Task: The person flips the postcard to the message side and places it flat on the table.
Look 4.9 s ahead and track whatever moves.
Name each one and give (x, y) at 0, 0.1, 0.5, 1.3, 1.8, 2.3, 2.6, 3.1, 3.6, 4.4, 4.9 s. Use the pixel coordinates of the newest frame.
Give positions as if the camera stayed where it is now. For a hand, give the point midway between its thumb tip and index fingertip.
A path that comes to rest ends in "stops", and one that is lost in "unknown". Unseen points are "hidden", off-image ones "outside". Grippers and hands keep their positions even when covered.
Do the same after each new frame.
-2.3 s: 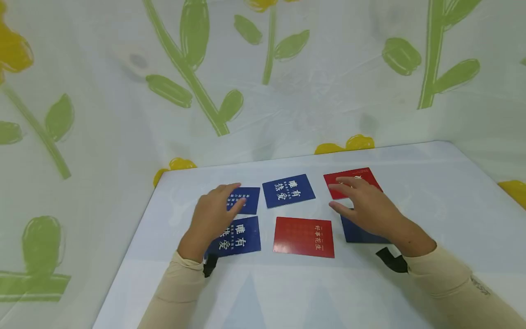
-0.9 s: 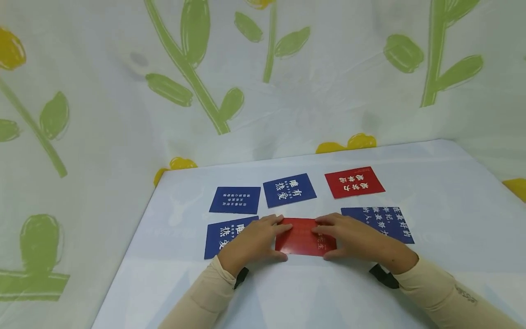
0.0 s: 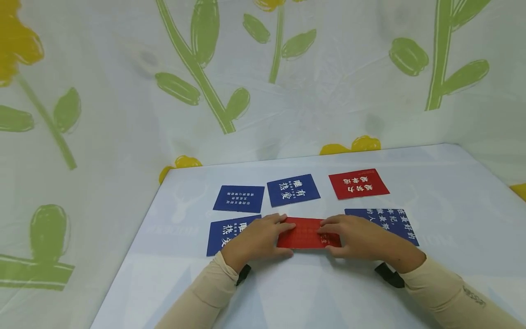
red postcard with white back: (309, 233) (309, 232) (308, 229) (308, 225) (309, 225) (309, 224) (307, 222) (306, 221) (305, 217) (307, 208) (306, 205)
left hand: (292, 241) (293, 240) (295, 235) (295, 230) (296, 230) (295, 229) (288, 227) (279, 222) (277, 216) (278, 209) (279, 199)
right hand: (322, 245) (322, 244) (321, 238) (322, 234) (321, 237) (325, 233) (325, 232) (325, 230) (326, 223) (327, 204) (329, 198)

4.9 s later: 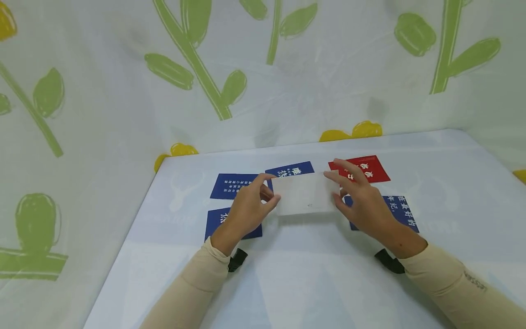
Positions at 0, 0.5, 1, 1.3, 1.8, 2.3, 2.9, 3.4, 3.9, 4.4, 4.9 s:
red postcard with white back: (304, 194) (304, 189) (304, 195) (305, 200) (305, 208) (305, 210) stops
left hand: (277, 188) (277, 183) (283, 194) (285, 200) (285, 208) (285, 212) (286, 214) (287, 216) stops
right hand: (328, 187) (325, 200) (323, 205) (324, 208) (324, 216) (324, 222) stops

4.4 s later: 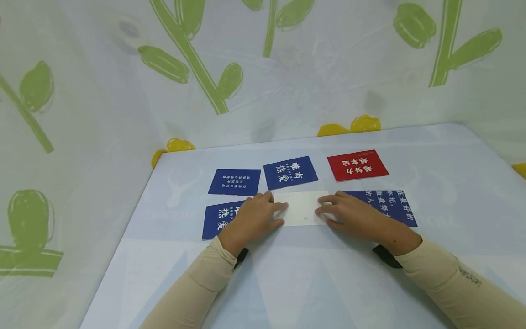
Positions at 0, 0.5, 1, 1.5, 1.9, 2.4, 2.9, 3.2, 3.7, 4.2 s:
left hand: (284, 215) (284, 215) (284, 215) (284, 215) (284, 215) (285, 215) (285, 215) (286, 216) (285, 215) (326, 206)
right hand: (321, 220) (321, 220) (321, 221) (321, 221) (328, 215) (359, 212) (369, 217) stops

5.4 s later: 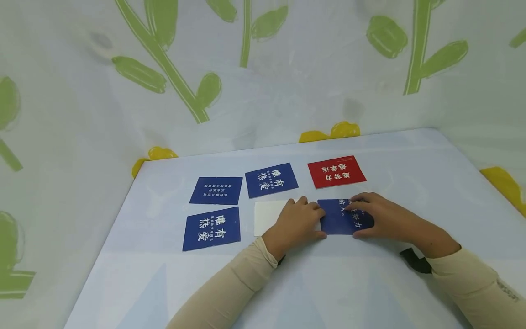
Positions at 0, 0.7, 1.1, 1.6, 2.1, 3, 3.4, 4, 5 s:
right hand: (349, 225) (350, 227) (349, 226) (350, 228) (353, 224) (354, 224) (353, 224) (354, 226) (360, 219)

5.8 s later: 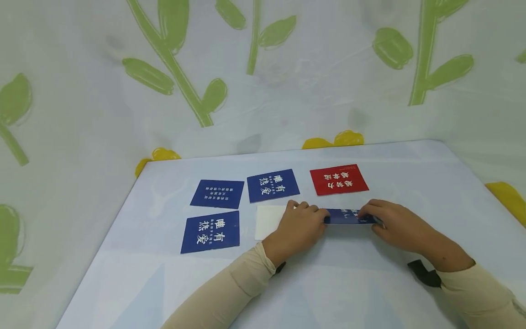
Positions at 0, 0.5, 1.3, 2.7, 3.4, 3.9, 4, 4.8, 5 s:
left hand: (325, 221) (325, 216) (324, 214) (325, 208) (328, 204) (330, 213) (330, 217) (330, 228) (330, 228)
right hand: (365, 224) (367, 221) (368, 216) (364, 204) (364, 202) (364, 209) (363, 211) (359, 219) (359, 219)

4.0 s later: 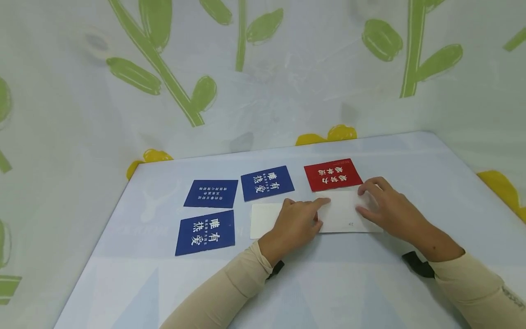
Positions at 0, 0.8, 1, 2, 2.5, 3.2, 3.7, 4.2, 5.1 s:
left hand: (325, 213) (325, 224) (325, 224) (325, 229) stops
right hand: (358, 205) (354, 214) (354, 214) (353, 216) (352, 216) (337, 194) (328, 183) stops

